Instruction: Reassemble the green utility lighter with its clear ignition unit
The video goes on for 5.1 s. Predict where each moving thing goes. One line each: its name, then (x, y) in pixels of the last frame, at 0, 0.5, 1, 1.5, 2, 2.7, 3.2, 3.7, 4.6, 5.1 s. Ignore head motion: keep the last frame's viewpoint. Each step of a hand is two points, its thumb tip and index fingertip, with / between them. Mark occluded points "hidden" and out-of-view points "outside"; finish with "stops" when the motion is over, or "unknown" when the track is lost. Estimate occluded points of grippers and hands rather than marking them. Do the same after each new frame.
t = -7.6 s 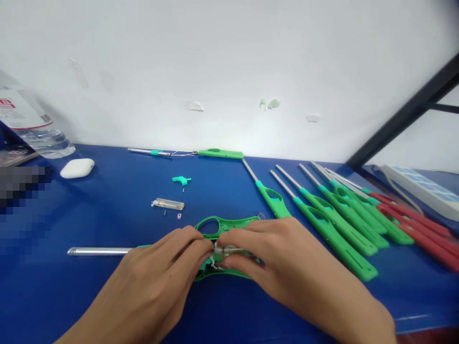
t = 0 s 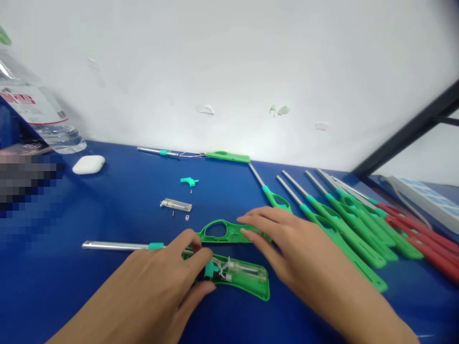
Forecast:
green lighter casing half: (235, 232) (237, 235) (240, 231) (239, 219) (241, 245) (244, 228) (245, 225) (238, 227) stops
right hand: (247, 233)/(233, 228) (263, 231)/(243, 233) (248, 237)/(242, 224) (256, 228)/(239, 228) (232, 255)/(227, 238) (247, 235)/(241, 226) (249, 229)/(241, 219) (245, 233)/(237, 223) stops

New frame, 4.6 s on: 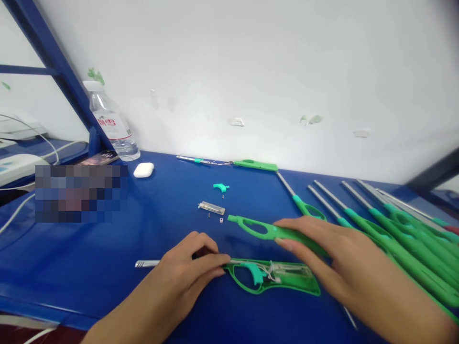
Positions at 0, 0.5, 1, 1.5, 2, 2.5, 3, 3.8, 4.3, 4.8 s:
green lighter body with metal tube: (255, 274) (256, 273) (256, 274) (256, 274) (256, 274) (256, 274) (242, 275) (241, 279) (240, 280) (253, 279)
green lighter casing half: (278, 233) (279, 232) (281, 233) (282, 235) (284, 230) (283, 243) (265, 232) stops
left hand: (214, 264)/(233, 264) (218, 260)/(234, 264) (212, 260)/(238, 264) (221, 262)/(236, 269) (219, 260)/(236, 267) (208, 263)/(224, 260) (211, 259)/(232, 264) stops
right hand: (284, 239)/(272, 227) (284, 239)/(271, 226) (284, 239)/(273, 228) (283, 237)/(272, 229) (290, 233)/(272, 230) (282, 236)/(279, 234) (245, 268)/(245, 281) (247, 262)/(243, 278) (243, 269)/(233, 277) (245, 263)/(244, 266)

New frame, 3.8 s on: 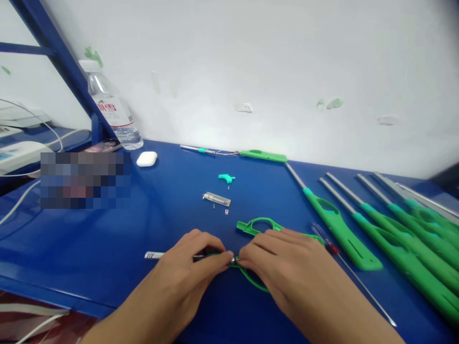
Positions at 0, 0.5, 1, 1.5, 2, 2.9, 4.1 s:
green lighter body with metal tube: (247, 273) (247, 274) (260, 274) (270, 272) (270, 275) (268, 277) (270, 280)
green lighter casing half: (277, 226) (277, 226) (277, 226) (288, 236) (312, 240) (288, 277) (289, 279)
left hand: (220, 254)/(235, 259) (219, 252)/(236, 260) (218, 253)/(236, 258) (220, 255)/(237, 260) (217, 254)/(235, 258) (223, 261)/(235, 248) (202, 262)/(242, 258)
right hand: (253, 255)/(249, 271) (249, 262)/(238, 270) (251, 257)/(251, 260) (293, 240)/(281, 227) (315, 246)/(289, 221) (285, 288)/(269, 255) (290, 289)/(277, 262)

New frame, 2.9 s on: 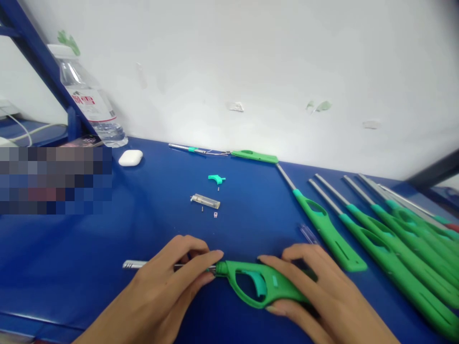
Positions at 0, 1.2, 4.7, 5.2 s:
green lighter body with metal tube: (257, 285) (259, 288) (249, 301) (248, 296)
green lighter casing half: (276, 286) (278, 290) (266, 300) (265, 291)
left hand: (209, 270)/(223, 255) (187, 271)/(229, 265) (204, 282)/(225, 276) (206, 285)/(225, 273)
right hand: (274, 295)/(258, 260) (278, 298)/(266, 268) unknown

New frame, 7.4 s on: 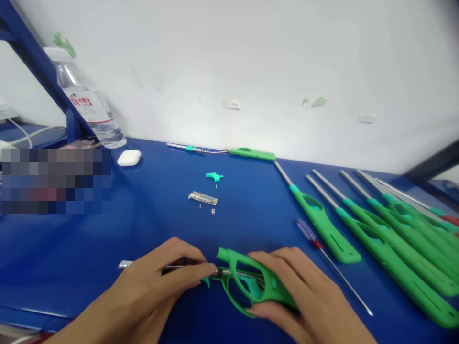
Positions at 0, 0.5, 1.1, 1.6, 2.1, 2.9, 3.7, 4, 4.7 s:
green lighter body with metal tube: (247, 289) (248, 289) (247, 289) (248, 289) (248, 288) (248, 286) (242, 300) stops
green lighter casing half: (273, 284) (273, 284) (272, 284) (273, 284) (273, 283) (281, 268) (267, 257) stops
right hand: (251, 305)/(246, 260) (253, 304)/(247, 260) (254, 302)/(247, 258) (255, 304)/(248, 259) (253, 302)/(246, 258) (264, 279)/(251, 265) (242, 276)/(229, 283) (242, 278)/(228, 281) (242, 281)/(230, 284)

